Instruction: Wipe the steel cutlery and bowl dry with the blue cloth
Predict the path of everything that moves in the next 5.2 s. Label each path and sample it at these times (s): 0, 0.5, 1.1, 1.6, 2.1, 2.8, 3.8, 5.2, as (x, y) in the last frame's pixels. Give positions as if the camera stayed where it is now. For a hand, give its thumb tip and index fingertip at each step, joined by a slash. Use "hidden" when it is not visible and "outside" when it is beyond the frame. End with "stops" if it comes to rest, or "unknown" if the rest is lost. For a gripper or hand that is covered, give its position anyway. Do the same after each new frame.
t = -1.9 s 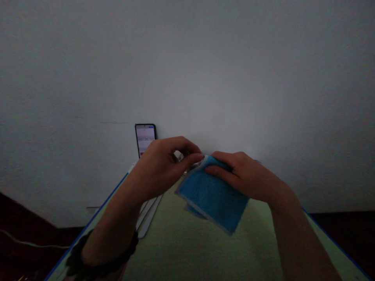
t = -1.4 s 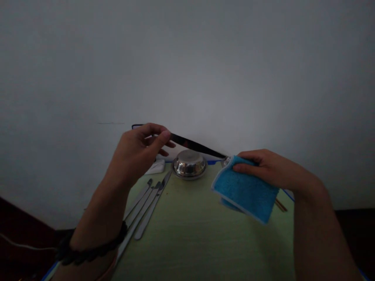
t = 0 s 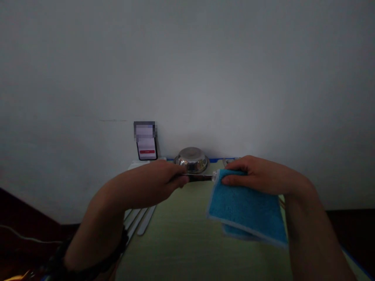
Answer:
blue cloth: (247, 207) (223, 211) (256, 202) (249, 205) (237, 209) (246, 206) (253, 210) (251, 195)
steel table knife: (204, 178) (196, 177) (204, 169) (207, 169) (207, 169) (207, 166) (205, 168) (210, 165)
left hand: (188, 179)/(183, 188) (196, 180)/(193, 187) (195, 172)/(182, 180) (200, 172)/(183, 176) (210, 175)/(194, 179) (206, 171)/(180, 172) (204, 171)/(180, 172) (198, 170)/(179, 180)
right hand: (224, 182)/(220, 184) (204, 186)/(203, 185) (234, 177)/(227, 179) (223, 177)/(221, 181) (212, 187)/(209, 182) (221, 178)/(222, 180) (222, 182)/(218, 182) (237, 163)/(234, 169)

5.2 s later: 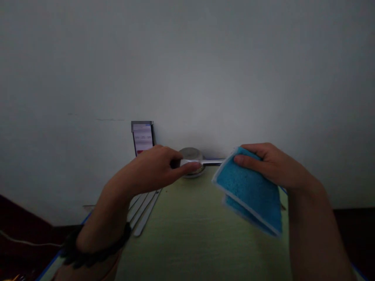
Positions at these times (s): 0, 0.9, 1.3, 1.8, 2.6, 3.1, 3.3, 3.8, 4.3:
blue cloth: (249, 191) (247, 198) (241, 197) (218, 190) (245, 201) (244, 200) (245, 200) (246, 201) (249, 203)
steel table knife: (208, 162) (188, 155) (183, 156) (197, 151) (194, 155) stops
left hand: (195, 167)/(177, 177) (192, 152)/(180, 154) (187, 155)/(182, 159) (195, 144)/(192, 144) (185, 146)/(188, 154) (186, 150)/(190, 157) (186, 151)/(189, 158) (187, 150)/(191, 158) (187, 150)/(193, 157)
right hand: (235, 159)/(232, 166) (222, 174)/(221, 177) (218, 176)/(217, 178) (215, 169)/(212, 171) (224, 170)/(226, 180) (224, 172)/(223, 179) stops

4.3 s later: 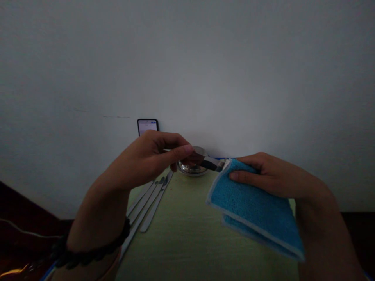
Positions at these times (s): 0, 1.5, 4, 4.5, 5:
blue cloth: (255, 207) (228, 200) (212, 127) stops
steel table knife: (199, 159) (184, 155) (189, 140) stops
left hand: (194, 152)/(199, 159) (180, 149)/(179, 156) (177, 144)/(169, 160) (177, 145)/(170, 163) (179, 144)/(169, 164)
right hand: (230, 176)/(228, 183) (212, 175)/(215, 180) (217, 122)/(205, 120) unknown

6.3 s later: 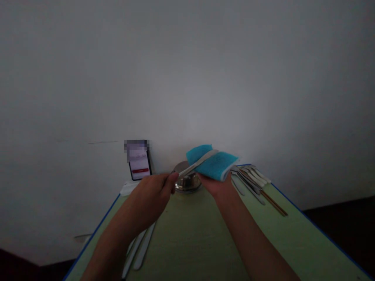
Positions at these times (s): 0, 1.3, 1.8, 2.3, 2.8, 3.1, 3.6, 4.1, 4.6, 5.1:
blue cloth: hidden (220, 145) (229, 154) (224, 153) (223, 158) (219, 158) (219, 160) (218, 161) (218, 166) (217, 176)
steel table knife: (190, 168) (188, 165) (195, 165) (193, 163) (194, 162) (203, 184) (205, 181) (200, 186) (199, 188) (196, 182)
left hand: (180, 175)/(175, 195) (170, 173)/(160, 194) (171, 175)/(161, 196) (173, 172)/(165, 194) (177, 173)/(170, 192) (191, 202)/(187, 217) (191, 207)/(190, 221) (197, 204)/(193, 219) (191, 204)/(186, 206) (164, 160)/(161, 156)

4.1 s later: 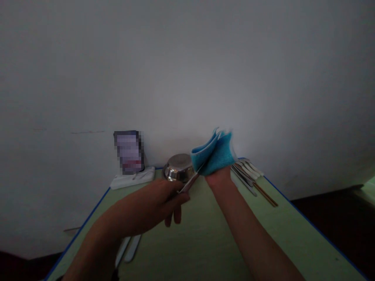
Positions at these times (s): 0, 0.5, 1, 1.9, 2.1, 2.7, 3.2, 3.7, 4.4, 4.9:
blue cloth: (214, 153) (213, 158) (212, 168) (211, 190) (206, 192) (206, 190) (209, 191) (214, 191) (211, 190) (225, 191)
steel table knife: (194, 178) (193, 180) (190, 174) (184, 163) (185, 165) (184, 165) (183, 170) (167, 161) (163, 161) (167, 174)
left hand: (191, 196)/(187, 211) (185, 197)/(179, 199) (156, 151)/(152, 147) (166, 157)/(161, 150) (174, 160)/(171, 155) (176, 165)/(169, 163) (172, 168)/(165, 169) (146, 152)/(144, 154) (146, 151)/(142, 155) (139, 171)/(130, 182)
right hand: (226, 135)/(211, 137) (219, 143)/(213, 150) unknown

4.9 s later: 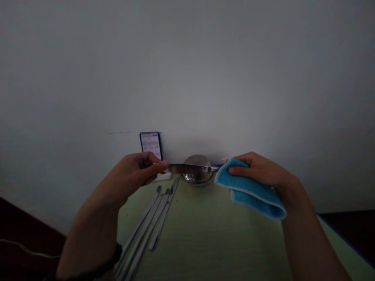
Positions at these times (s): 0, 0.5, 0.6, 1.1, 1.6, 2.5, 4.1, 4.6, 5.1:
blue cloth: (250, 190) (242, 195) (238, 196) (245, 193) (242, 194) (241, 188) (227, 190) (217, 162) (232, 153)
steel table knife: (193, 169) (193, 172) (195, 172) (189, 160) (196, 168) (190, 158) (192, 162) (223, 159) (215, 179)
left hand: (170, 164)/(162, 173) (177, 164)/(168, 172) (185, 167)/(175, 174) (167, 146)/(163, 151) (184, 161)/(178, 164) (159, 146)/(155, 146) (173, 148)/(170, 149) (187, 154)/(190, 151) (216, 192)/(212, 205)
right hand: (230, 171)/(227, 177) (220, 178)/(220, 186) (216, 180)/(216, 187) (226, 174)/(227, 183) (224, 177)/(223, 184) (228, 172)/(227, 178) (213, 176)/(214, 183) (219, 144)/(210, 153) (237, 138)/(229, 142)

